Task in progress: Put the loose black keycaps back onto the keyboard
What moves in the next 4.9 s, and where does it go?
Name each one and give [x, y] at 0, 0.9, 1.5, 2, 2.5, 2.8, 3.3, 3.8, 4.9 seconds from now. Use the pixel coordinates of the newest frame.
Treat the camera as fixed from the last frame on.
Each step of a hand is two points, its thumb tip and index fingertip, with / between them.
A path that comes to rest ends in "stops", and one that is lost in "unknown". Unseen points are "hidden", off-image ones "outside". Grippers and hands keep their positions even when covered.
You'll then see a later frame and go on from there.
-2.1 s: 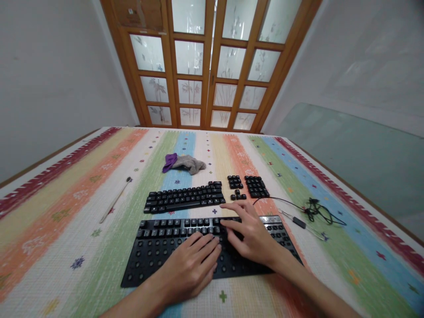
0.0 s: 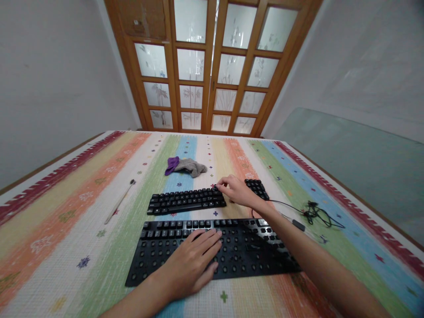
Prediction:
small black keycap: [215, 185] [227, 227] [228, 229] [226, 231] [228, 230] [225, 231] [226, 233] hidden [225, 231]
left hand: [213, 264]/[224, 248] [215, 255]/[229, 237] [211, 255]/[228, 241] [213, 255]/[222, 247] [214, 255]/[221, 248] [214, 255]/[221, 248] [216, 263]/[222, 261] [222, 267]/[229, 249] [222, 274]/[230, 254]
right hand: [218, 186]/[216, 191] [228, 227]/[228, 230] [228, 232]/[229, 228] [230, 235]/[229, 228] [233, 233]/[234, 233] [230, 234]/[230, 234] [230, 234]/[226, 236] [228, 238]/[225, 242] [242, 227]/[234, 229]

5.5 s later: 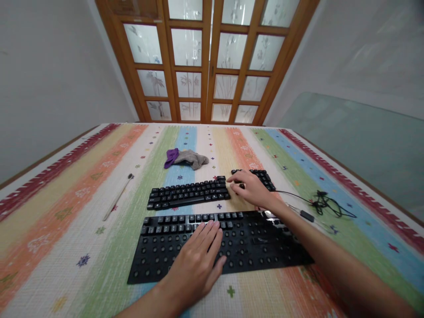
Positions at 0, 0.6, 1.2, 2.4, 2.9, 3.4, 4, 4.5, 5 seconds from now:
wide black backspace keycap: [221, 178] [221, 178] [232, 189] [239, 223] stops
left hand: [226, 259]/[226, 233] [223, 256]/[225, 235] [224, 261]/[226, 237] [220, 256]/[228, 236] [196, 229]/[209, 218] [142, 192]/[144, 186] [152, 195]/[156, 192] stops
right hand: [232, 185]/[228, 185] [227, 178]/[222, 178] [236, 192]/[231, 188] [243, 230]/[237, 229] [254, 222]/[242, 220] [251, 223]/[242, 225] [251, 226]/[247, 234] stops

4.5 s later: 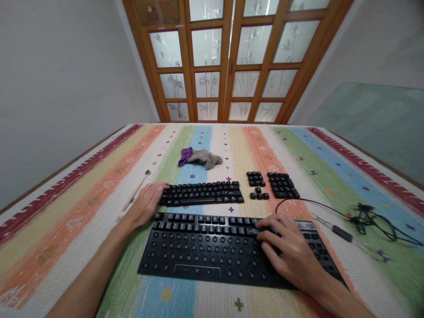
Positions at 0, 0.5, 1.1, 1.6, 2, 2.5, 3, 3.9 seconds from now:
black tab keycap: [167, 187] [168, 187] [168, 186] [168, 186] [157, 180] [148, 221] [152, 235] [157, 233]
left hand: [162, 188]/[169, 190] [162, 190]/[169, 189] [162, 191]/[171, 188] [160, 187]/[170, 188] [158, 185]/[158, 184] [147, 227]/[147, 217] [147, 241]/[152, 235] [145, 241]/[158, 234]

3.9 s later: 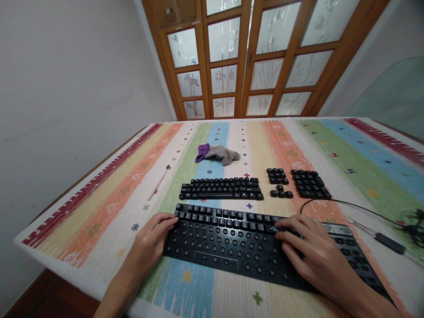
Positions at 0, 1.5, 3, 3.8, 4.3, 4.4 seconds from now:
small black keycap: [193, 181] [193, 181] [183, 216] [183, 226] [184, 220] [184, 219]
left hand: [168, 227]/[179, 222] [177, 199]/[179, 197] [180, 220]/[182, 218] [179, 227]/[186, 226] [180, 220]/[186, 220] [181, 218]/[184, 217]

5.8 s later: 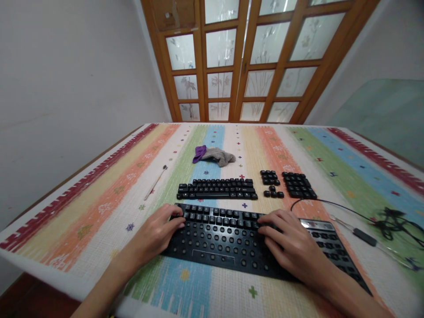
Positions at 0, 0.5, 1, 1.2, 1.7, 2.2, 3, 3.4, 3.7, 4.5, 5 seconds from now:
small black keycap: [195, 181] [195, 181] [195, 181] [195, 181] [195, 181] [194, 181] [193, 181] [192, 179] [192, 190] [188, 215] [183, 222]
left hand: [179, 223]/[186, 223] [178, 224]/[186, 219] [178, 225]/[188, 222] [180, 229]/[187, 224] [182, 232]/[189, 219] [182, 239]/[191, 220] [174, 223]/[182, 208] [176, 213]/[180, 195] [177, 211]/[180, 193] [173, 206]/[178, 192] [177, 227]/[184, 219]
right hand: [268, 231]/[260, 236] [213, 239]/[208, 242] [195, 236]/[185, 227] [190, 233]/[187, 226] [186, 215]/[187, 219] [197, 178]/[196, 181] [194, 179]/[192, 178] [194, 178]/[192, 175] [194, 191]/[194, 188] [192, 216]/[193, 215] [186, 226]/[185, 227]

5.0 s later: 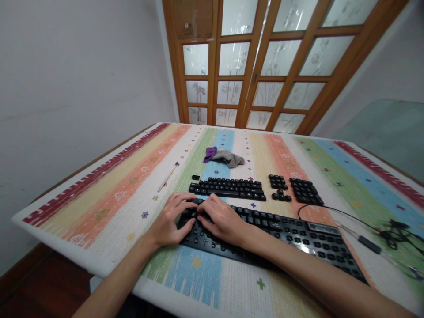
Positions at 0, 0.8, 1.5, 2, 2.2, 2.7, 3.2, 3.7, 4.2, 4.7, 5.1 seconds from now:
left hand: [192, 217]/[198, 210] [194, 217]/[202, 215] [194, 217]/[201, 217] [196, 218]/[201, 219] [198, 220]/[201, 219] [199, 220]/[200, 220] [199, 220]/[201, 221] [197, 219]/[205, 214] [198, 219]/[204, 217] stops
right hand: [200, 217]/[199, 217] [200, 217]/[199, 217] [201, 216]/[199, 215] [204, 214]/[202, 212] [204, 193]/[201, 193] [207, 173]/[206, 175] [208, 178]/[210, 180] [206, 176]/[208, 178] [196, 177]/[196, 178] [199, 177]/[194, 176] [200, 175]/[193, 176]

